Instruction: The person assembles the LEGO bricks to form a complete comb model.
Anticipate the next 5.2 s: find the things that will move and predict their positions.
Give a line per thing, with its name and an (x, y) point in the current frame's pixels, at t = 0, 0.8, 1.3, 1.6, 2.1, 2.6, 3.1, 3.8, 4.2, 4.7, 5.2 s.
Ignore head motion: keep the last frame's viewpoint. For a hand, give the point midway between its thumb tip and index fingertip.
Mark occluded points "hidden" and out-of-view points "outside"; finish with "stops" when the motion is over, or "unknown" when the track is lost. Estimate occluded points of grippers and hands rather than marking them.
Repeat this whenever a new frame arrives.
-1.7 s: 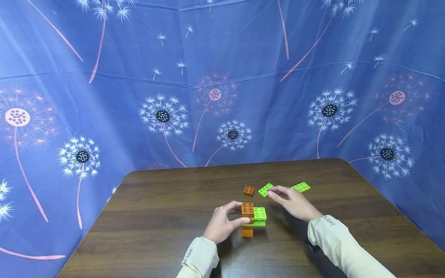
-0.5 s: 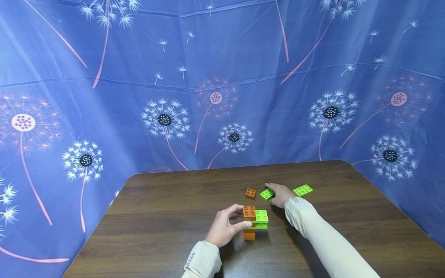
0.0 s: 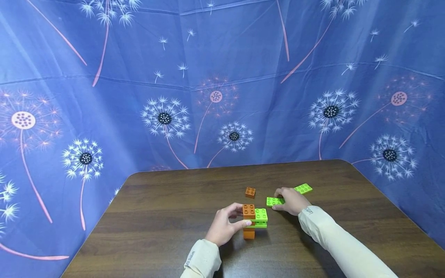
lime green flat LEGO plate: (275, 202) (279, 203) (262, 204) (257, 206) stops
right hand: (279, 206) (276, 204) (260, 206) (253, 207) (251, 211) (252, 212) (254, 216) (254, 216) (253, 214) (259, 197) (269, 196)

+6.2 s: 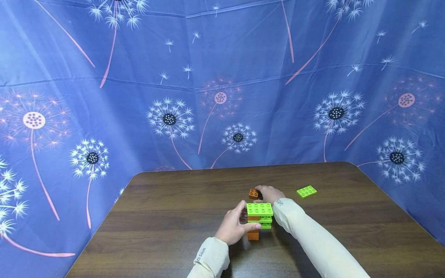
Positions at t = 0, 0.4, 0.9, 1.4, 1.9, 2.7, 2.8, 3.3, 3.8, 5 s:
orange square LEGO brick: (254, 194) (255, 195) (258, 189) (258, 186) (255, 196) (253, 204) stops
right hand: (260, 198) (260, 200) (263, 189) (263, 187) (258, 197) (257, 206) (258, 207) (258, 209) (257, 209) (309, 192)

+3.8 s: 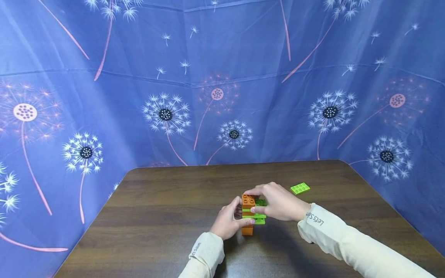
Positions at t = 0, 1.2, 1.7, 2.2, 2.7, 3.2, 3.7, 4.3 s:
lime green flat LEGO plate: (300, 188) (300, 188) (299, 188) (299, 192) (299, 196) (297, 195) (290, 189) (269, 186)
right hand: (252, 205) (302, 188) (311, 187) unknown

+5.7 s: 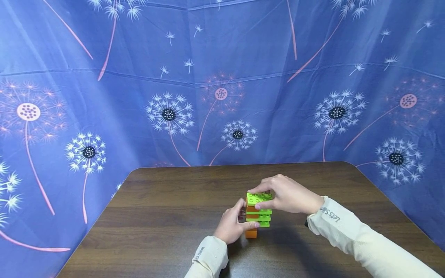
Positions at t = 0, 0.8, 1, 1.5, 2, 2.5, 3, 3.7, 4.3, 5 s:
orange and green LEGO comb assembly: (257, 222) (257, 223) (256, 223) (257, 223) (257, 222) (257, 222) (258, 218) (256, 197) (257, 192) (256, 191)
lime green flat LEGO plate: (260, 212) (260, 212) (260, 213) (260, 214) (256, 215) (256, 215) (257, 211) (256, 191) (256, 186) (256, 186)
orange square LEGO brick: (252, 208) (252, 209) (251, 209) (252, 209) (252, 210) (252, 210) (253, 205) (252, 185) (253, 180) (253, 179)
lime green flat LEGO plate: (259, 198) (257, 200) (257, 200) (259, 200) (259, 201) (260, 201) (260, 196) (258, 178) (259, 172) (259, 172)
left hand: (261, 220) (261, 220) (261, 220) (261, 220) (261, 220) (261, 220) (262, 215) (261, 195) (261, 190) (259, 188)
right hand: (257, 202) (257, 204) (256, 204) (256, 203) (257, 204) (257, 204) (257, 200) (258, 182) (258, 176) (258, 176)

